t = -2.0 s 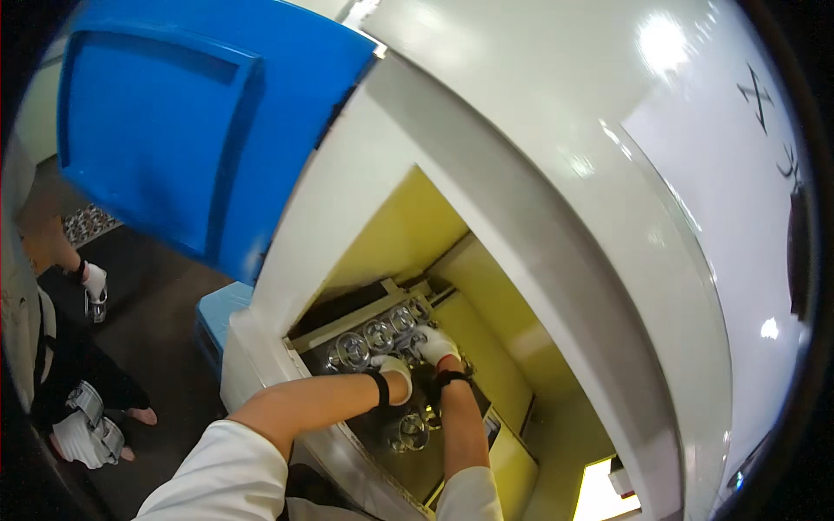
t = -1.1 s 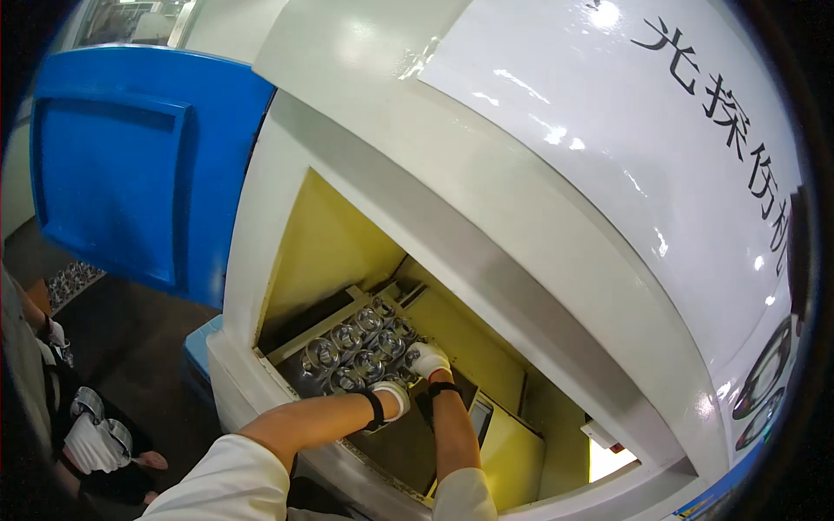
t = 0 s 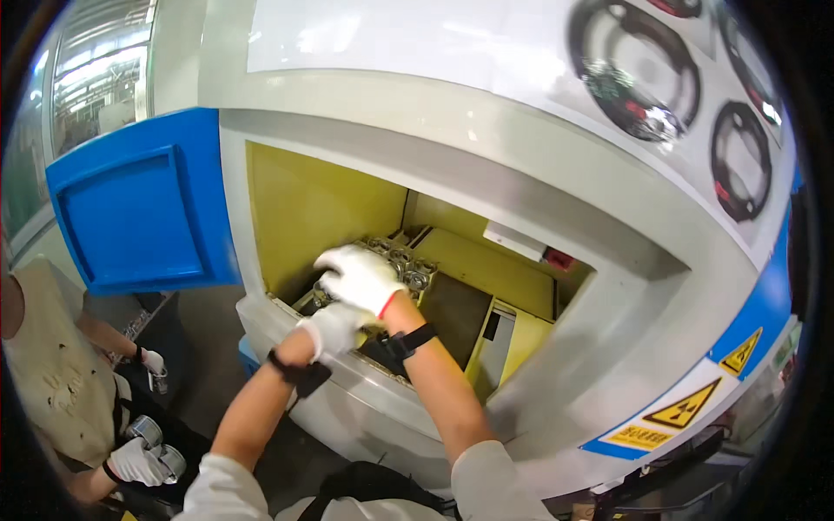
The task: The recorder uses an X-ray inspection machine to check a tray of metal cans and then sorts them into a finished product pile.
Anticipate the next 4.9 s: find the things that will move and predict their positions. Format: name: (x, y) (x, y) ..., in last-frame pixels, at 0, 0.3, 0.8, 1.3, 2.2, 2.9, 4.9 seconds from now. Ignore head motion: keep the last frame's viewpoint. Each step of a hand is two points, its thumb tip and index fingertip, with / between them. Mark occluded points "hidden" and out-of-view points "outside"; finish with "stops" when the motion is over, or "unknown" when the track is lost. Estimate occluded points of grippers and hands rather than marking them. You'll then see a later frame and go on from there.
left hand: (351, 341)/(376, 328) (285, 516)/(293, 500) outside outside unknown
right hand: (319, 280)/(316, 268) (252, 478)/(239, 469) outside outside outside unknown

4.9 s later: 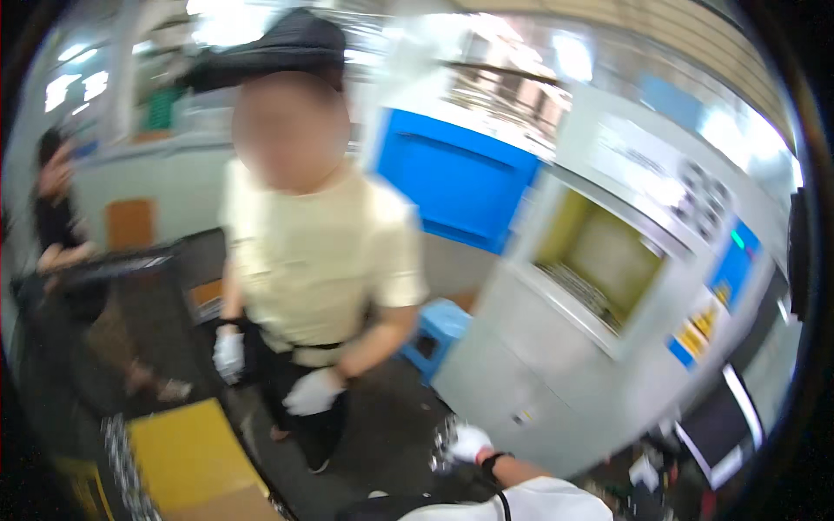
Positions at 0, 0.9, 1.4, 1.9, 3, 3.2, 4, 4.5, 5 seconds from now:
pair of shiny metal cans: (443, 447) (609, 326) (591, 327) (594, 308) (607, 316) (607, 316) hidden hidden hidden
pair of shiny metal cans: hidden hidden hidden (505, 308) (593, 339) (590, 338) hidden hidden hidden
left hand: outside (354, 304)/(362, 309) (379, 232)/(363, 215) (505, 313)/(509, 308) (595, 334)/(597, 336) (592, 333)/(596, 338) (616, 315)/(623, 308) (513, 435)/(514, 440) unknown
right hand: (442, 447)/(445, 441) (610, 323)/(613, 323) (593, 327)/(595, 326) (593, 310)/(594, 307) (573, 458)/(578, 461) (522, 487)/(521, 488) outside outside outside

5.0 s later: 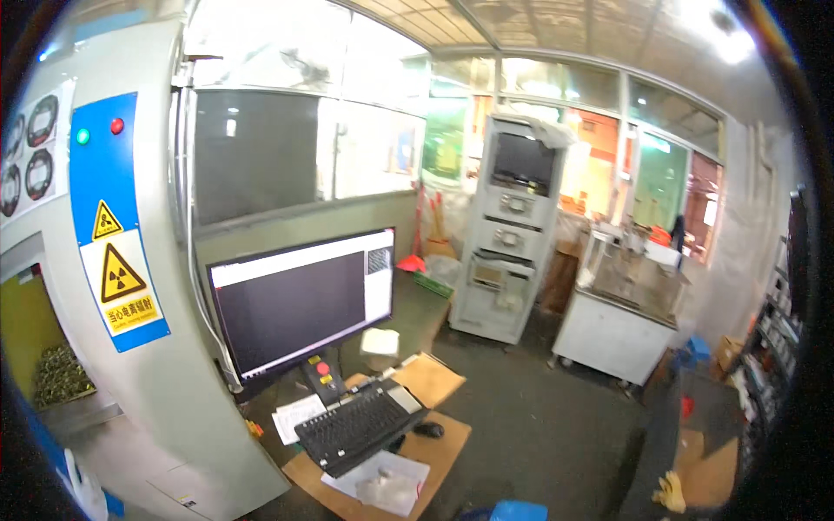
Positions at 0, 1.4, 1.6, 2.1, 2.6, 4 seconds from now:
right hand: outside (460, 478)/(457, 479) (444, 462)/(443, 464) (438, 480)/(440, 480) (504, 455)/(505, 456) (421, 440)/(416, 421)

